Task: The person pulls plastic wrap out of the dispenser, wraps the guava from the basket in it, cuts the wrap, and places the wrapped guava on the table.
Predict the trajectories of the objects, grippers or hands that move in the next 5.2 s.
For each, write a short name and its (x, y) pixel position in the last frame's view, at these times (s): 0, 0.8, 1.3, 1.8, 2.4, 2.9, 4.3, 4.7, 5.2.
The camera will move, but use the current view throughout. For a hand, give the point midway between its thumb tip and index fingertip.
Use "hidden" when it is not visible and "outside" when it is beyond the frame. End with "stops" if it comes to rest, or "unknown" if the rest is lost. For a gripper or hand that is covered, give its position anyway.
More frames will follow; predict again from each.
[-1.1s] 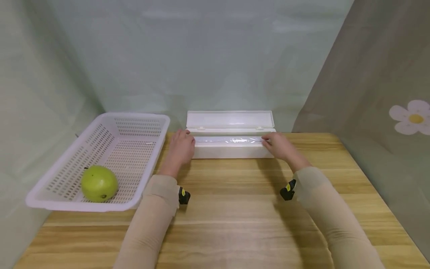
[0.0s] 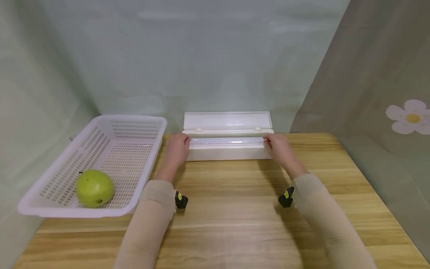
right hand: (258, 140) (261, 143) (262, 144) (262, 144) (264, 142) stops

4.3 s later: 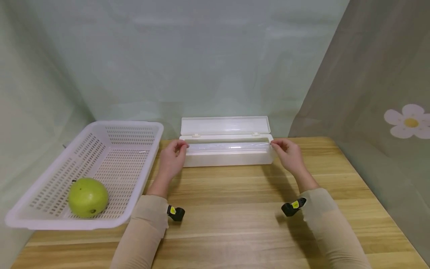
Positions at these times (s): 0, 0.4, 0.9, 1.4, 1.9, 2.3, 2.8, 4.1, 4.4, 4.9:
left hand: (178, 145) (179, 144) (178, 145) (178, 150) (178, 155) stops
right hand: (265, 143) (265, 143) (266, 144) (267, 148) (267, 154) (268, 156) (269, 154) stops

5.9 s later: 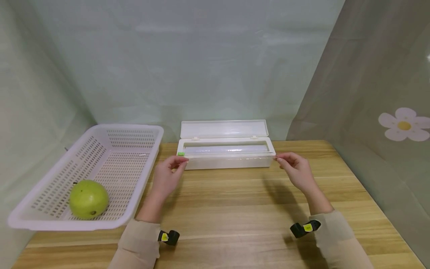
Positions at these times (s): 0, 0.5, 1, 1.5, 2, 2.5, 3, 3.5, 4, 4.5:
clear plastic wrap: (229, 154) (229, 155) (229, 156) (230, 157) (230, 159) (230, 160) (229, 162) (229, 164) stops
left hand: (178, 162) (179, 164) (179, 167) (179, 169) (178, 170) (178, 173) (178, 175) (178, 178) (178, 182) (179, 185)
right hand: (270, 159) (271, 161) (272, 163) (272, 165) (273, 167) (273, 171) (273, 173) (274, 177) (274, 179) (274, 181)

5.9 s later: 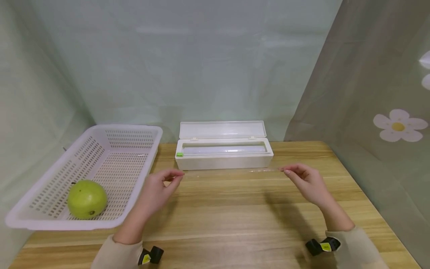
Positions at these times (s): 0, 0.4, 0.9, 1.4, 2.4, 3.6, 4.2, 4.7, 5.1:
clear plastic wrap: (228, 161) (229, 158) (229, 155) (230, 155) (229, 159) (229, 169) (229, 173) (229, 176) (229, 178)
left hand: (174, 176) (173, 169) (172, 164) (171, 164) (172, 170) (175, 189) (177, 195) (177, 198) (178, 203)
right hand: (278, 171) (279, 164) (280, 159) (281, 158) (281, 164) (278, 179) (275, 186) (275, 190) (274, 193)

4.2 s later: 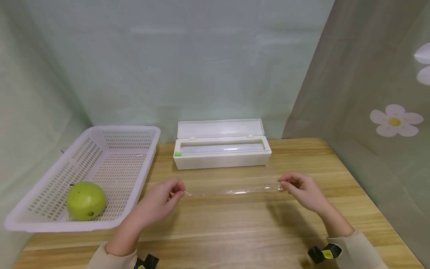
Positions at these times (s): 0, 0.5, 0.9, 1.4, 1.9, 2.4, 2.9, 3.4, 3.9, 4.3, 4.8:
clear plastic wrap: (228, 172) (228, 174) (227, 177) (227, 179) (228, 180) (228, 181) (228, 184) (227, 186) stops
left hand: (176, 194) (176, 198) (177, 202) (178, 205) (177, 207) (177, 210) (178, 213) (178, 216) (178, 220) (178, 222) (179, 224)
right hand: (273, 184) (274, 187) (273, 191) (272, 195) (273, 195) (274, 197) (274, 202) (271, 208) (271, 213) (270, 216) (270, 219)

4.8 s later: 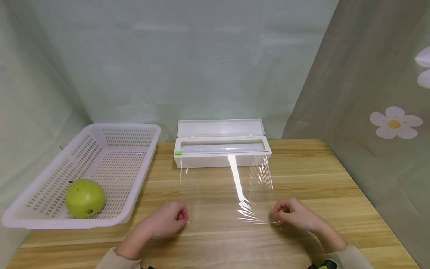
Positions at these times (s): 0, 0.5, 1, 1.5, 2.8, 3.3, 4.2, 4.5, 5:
left hand: (178, 223) (178, 225) (178, 223) (179, 221) (180, 219) (180, 218) (173, 201) (165, 195) (151, 189)

